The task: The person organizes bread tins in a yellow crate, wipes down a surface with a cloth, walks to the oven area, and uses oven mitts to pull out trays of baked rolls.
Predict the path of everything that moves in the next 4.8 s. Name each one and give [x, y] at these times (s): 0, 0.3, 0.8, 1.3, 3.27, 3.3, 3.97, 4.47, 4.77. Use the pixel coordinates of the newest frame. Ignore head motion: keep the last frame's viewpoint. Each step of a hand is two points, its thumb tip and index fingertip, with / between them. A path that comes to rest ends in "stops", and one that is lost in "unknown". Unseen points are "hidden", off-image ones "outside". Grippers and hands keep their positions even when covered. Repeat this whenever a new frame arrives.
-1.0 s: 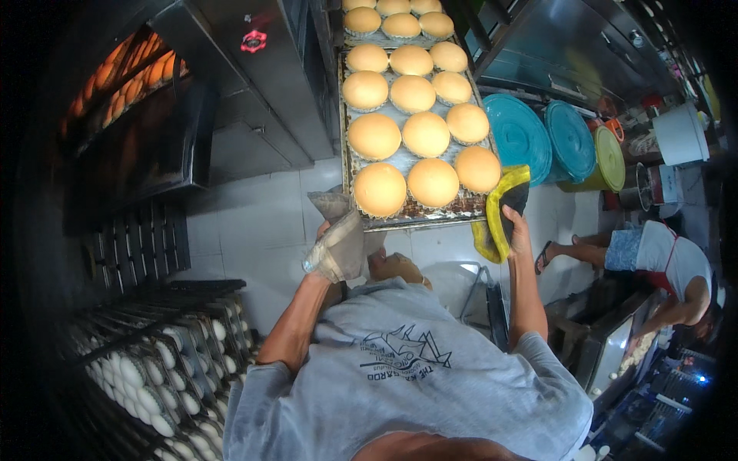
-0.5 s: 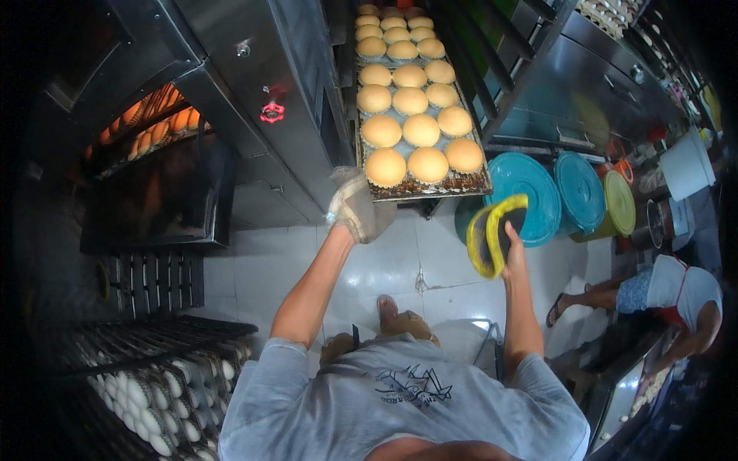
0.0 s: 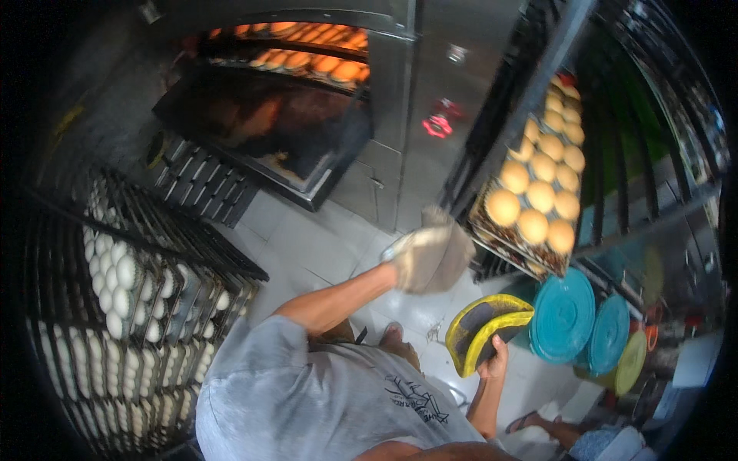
silver metal tray of baked rolls: hidden [264, 50] [292, 61] [268, 43] [451, 337] [464, 337] [546, 238] [566, 148] [566, 148]
yellow-edged black pot holder: [484, 330] [442, 243] [314, 111] [302, 70] [493, 432] [500, 432] [567, 336] [556, 290] [514, 234]
left hand: [434, 244]/[434, 233] [289, 123]/[286, 115] [280, 62]/[278, 61] [277, 70]/[274, 69] [359, 368]/[360, 347] [369, 368]/[371, 346] [491, 295]/[489, 271] [504, 238]/[498, 221] [374, 225]/[369, 215]
right hand: [496, 336]/[494, 320] [449, 261]/[456, 237] [303, 112]/[321, 114] [311, 56]/[306, 58] [495, 437]/[510, 414] [502, 435]/[516, 413] [575, 329]/[571, 319] [575, 280]/[566, 273] [516, 250]/[520, 234]

